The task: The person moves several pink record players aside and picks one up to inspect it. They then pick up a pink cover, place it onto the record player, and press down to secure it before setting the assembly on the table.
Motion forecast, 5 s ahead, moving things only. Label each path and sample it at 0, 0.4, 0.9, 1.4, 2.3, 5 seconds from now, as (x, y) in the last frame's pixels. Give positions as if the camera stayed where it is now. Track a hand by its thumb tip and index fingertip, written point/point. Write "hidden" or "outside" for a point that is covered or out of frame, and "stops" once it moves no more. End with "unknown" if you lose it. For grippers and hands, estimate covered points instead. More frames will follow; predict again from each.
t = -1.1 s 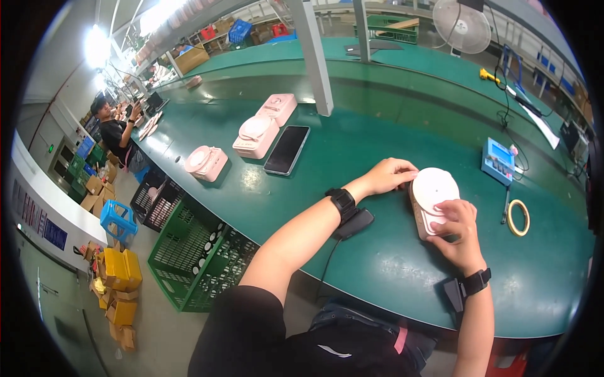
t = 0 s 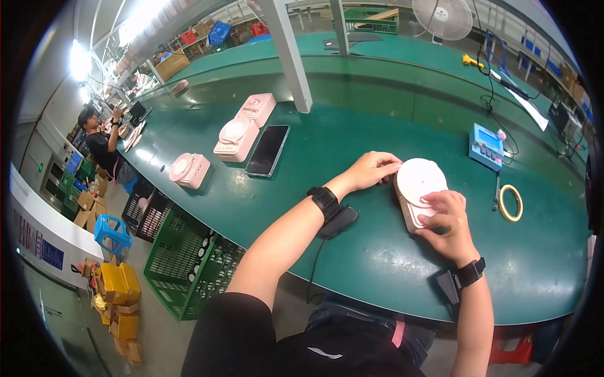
right hand: (422, 233)/(425, 223) (423, 233)/(425, 223) (420, 232)/(425, 224) (422, 235)/(425, 221) (410, 237)/(419, 222) (417, 233)/(425, 221)

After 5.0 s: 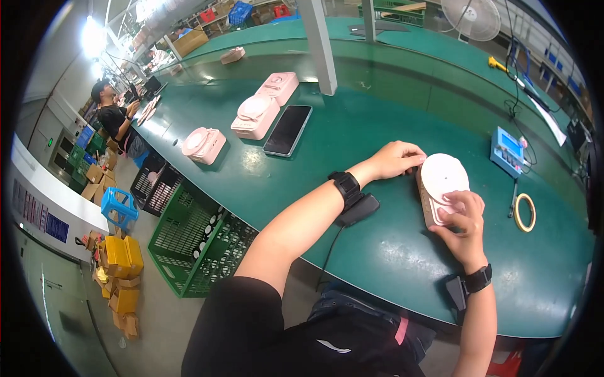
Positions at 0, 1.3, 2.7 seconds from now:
pink record player with round platter: (443, 187) (438, 186) (563, 244)
right hand: (434, 230)/(444, 219) (426, 232)/(438, 220) (566, 252)/(562, 260)

